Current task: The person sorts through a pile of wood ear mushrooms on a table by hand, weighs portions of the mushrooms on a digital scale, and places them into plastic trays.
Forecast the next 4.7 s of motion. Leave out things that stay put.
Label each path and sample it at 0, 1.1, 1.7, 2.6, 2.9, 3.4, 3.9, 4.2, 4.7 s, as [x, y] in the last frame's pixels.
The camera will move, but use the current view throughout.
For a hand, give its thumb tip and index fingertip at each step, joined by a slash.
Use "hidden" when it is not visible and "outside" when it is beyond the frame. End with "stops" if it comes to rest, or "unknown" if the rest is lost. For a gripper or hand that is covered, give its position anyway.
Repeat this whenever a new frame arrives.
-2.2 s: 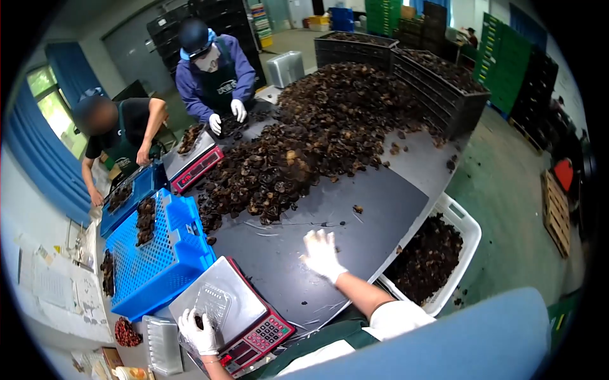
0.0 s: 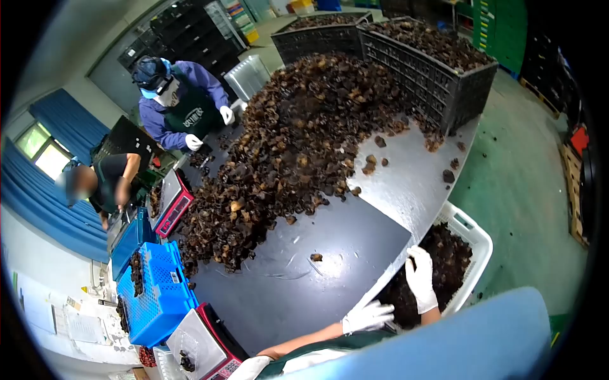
heap of wood ear mushrooms: [238, 214] [243, 221] [244, 249] [247, 229] [250, 229] [243, 253] [213, 261] [234, 252] [254, 248]
left hand: [370, 301]/[379, 299] [216, 268]/[213, 263] [220, 272]/[222, 265] [189, 246]/[184, 244] [198, 226]/[200, 220] [211, 256]/[216, 249] [198, 263]/[189, 256] [191, 273]/[184, 281] [209, 233]/[209, 227]
right hand: [409, 261]/[410, 251] [271, 184]/[271, 168] [242, 261]/[228, 242] [284, 153]/[281, 151] [248, 170]/[245, 171] [216, 214]/[217, 217] [224, 276]/[204, 265] [266, 195]/[263, 190] [239, 201]/[235, 193]

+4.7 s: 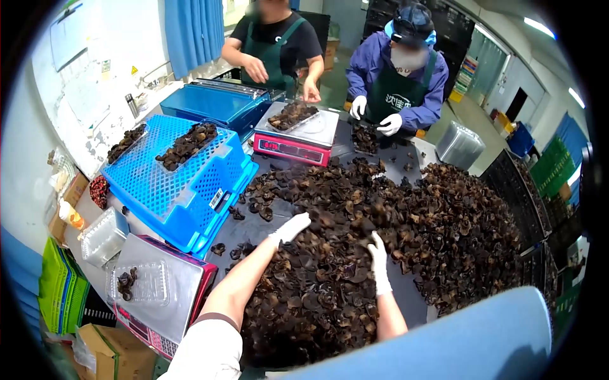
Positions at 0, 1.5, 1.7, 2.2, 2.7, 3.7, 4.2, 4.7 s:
heap of wood ear mushrooms: [319, 285] [305, 308] stops
left hand: [307, 224]/[310, 214] outside/[242, 375] outside/[244, 371] outside/[233, 377] [224, 376]/[227, 369] [296, 378]/[300, 369] outside/[315, 378] [239, 332]/[252, 338]
right hand: [369, 246]/[373, 233] outside outside outside [284, 345]/[284, 339] outside outside/[302, 377] outside/[303, 378]

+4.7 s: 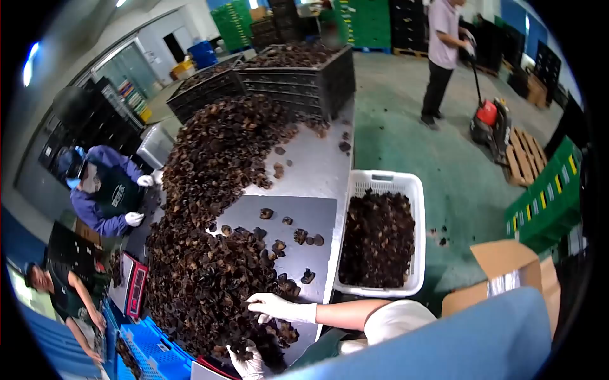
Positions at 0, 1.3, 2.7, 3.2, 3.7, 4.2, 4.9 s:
wood ear mushroom piece: hidden [276, 324] [283, 279] [364, 238] hidden hidden hidden
left hand: [230, 344]/[235, 336] [252, 336]/[257, 330] [264, 337]/[260, 333] [271, 291]/[264, 284] [330, 279]/[326, 270] [423, 292]/[425, 289] [397, 271]/[403, 273]
right hand: [249, 307]/[246, 304] [271, 316]/[267, 321] [284, 281]/[282, 276] [368, 234]/[361, 236] [301, 293]/[297, 275] [300, 290]/[296, 276] [298, 290]/[293, 285]

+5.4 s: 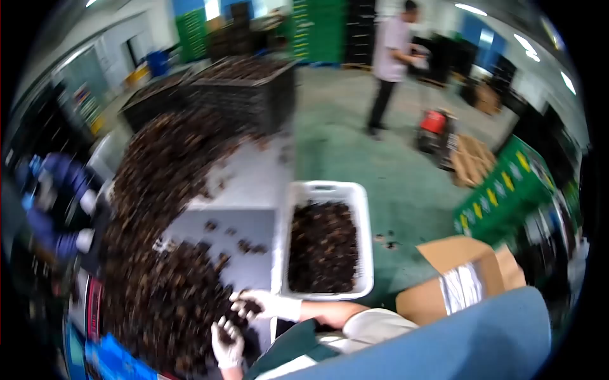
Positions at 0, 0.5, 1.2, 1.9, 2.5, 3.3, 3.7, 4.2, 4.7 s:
small handful of wood ear mushrooms: [226, 334] [239, 335] [241, 338] [250, 335] [253, 341] outside outside stops
left hand: [215, 318]/[225, 314] [220, 332]/[226, 323] [222, 330]/[231, 321] [238, 334]/[240, 325] [247, 344]/[243, 334] outside outside outside [243, 368]/[222, 358]
right hand: [238, 295]/[233, 299] [235, 298]/[223, 303] [234, 344]/[215, 323] [217, 263]/[205, 250] [199, 250]/[193, 239] outside outside [235, 376]/[222, 375] [247, 362]/[227, 351]

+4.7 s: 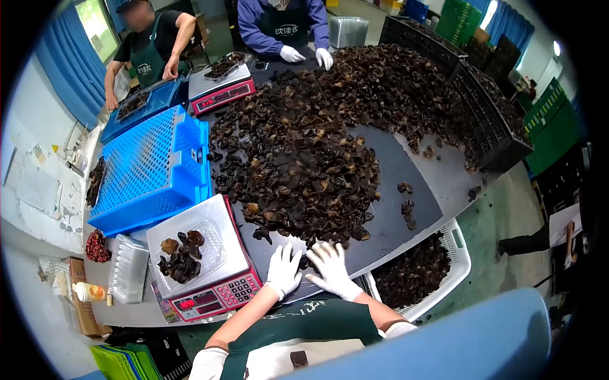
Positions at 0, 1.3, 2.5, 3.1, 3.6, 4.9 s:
handful of wood ear mushrooms: hidden [332, 248] [332, 248] [317, 253] [298, 251] [304, 254]
left hand: [299, 273]/[299, 250] [319, 266]/[323, 254] [290, 270]/[293, 266] [291, 264]/[291, 247] [283, 270]/[278, 249] [292, 267]/[285, 244]
right hand: [310, 275]/[312, 251] [371, 258]/[369, 252] [348, 244]/[344, 230] [328, 265]/[334, 241] [306, 266]/[302, 256] [313, 274]/[312, 247]

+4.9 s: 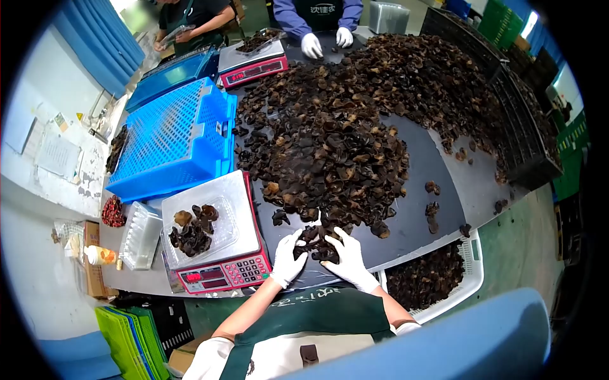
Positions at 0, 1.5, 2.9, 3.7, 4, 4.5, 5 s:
handful of wood ear mushrooms: [317, 244] [195, 246] [182, 234] [180, 234] [186, 232] stops
left hand: [304, 254]/[300, 230] [210, 252]/[204, 229] [197, 255]/[182, 221] [190, 244]/[171, 219] [195, 239]/[181, 218] [162, 233]/[156, 220] [144, 248]/[141, 238]
right hand: [324, 265]/[327, 237] [219, 247]/[209, 230] [207, 243]/[196, 208] [196, 219]/[183, 215] [197, 217]/[192, 210] [434, 244]/[430, 235] [305, 252]/[305, 238]

